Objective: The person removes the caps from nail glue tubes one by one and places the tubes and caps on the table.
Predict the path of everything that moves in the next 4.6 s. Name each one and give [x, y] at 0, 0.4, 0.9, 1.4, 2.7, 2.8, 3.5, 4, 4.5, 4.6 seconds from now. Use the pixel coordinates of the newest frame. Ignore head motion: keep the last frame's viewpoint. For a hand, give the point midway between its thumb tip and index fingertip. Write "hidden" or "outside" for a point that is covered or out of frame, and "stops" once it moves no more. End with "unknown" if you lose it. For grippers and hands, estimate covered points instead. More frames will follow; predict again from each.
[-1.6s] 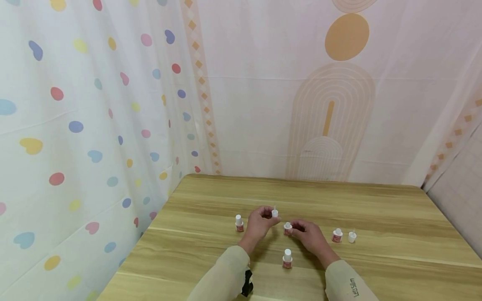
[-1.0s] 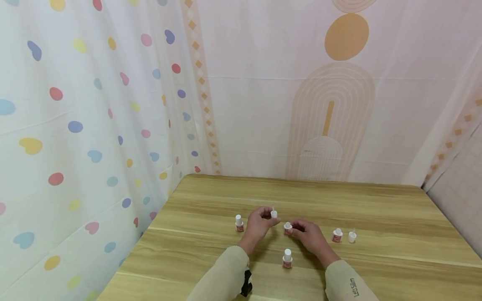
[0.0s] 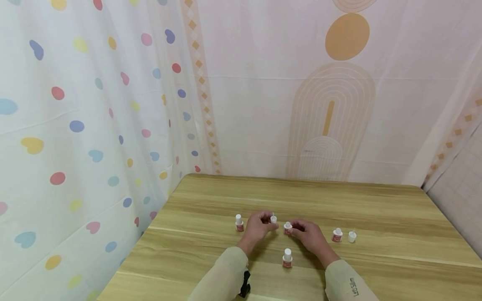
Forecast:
white nail glue brush cap: [273, 219] [275, 222] [274, 225] [275, 226] stops
left hand: [265, 221] [266, 223] [265, 227] [266, 229] [266, 230] [266, 230] [266, 228] [264, 216] [256, 198] [252, 196]
right hand: [276, 227] [276, 227] [276, 227] [276, 227] [275, 229] [275, 228] [276, 228] [282, 217] [273, 201] [267, 200]

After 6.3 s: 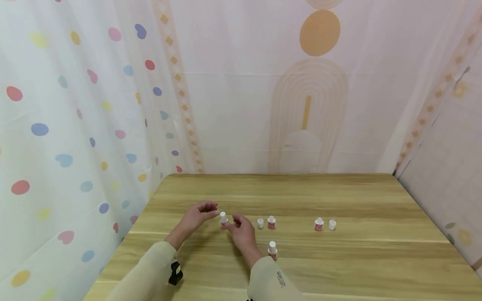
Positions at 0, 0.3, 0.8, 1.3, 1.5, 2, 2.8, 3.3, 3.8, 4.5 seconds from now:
left hand: [208, 207] [208, 208] [210, 212] [213, 214] stops

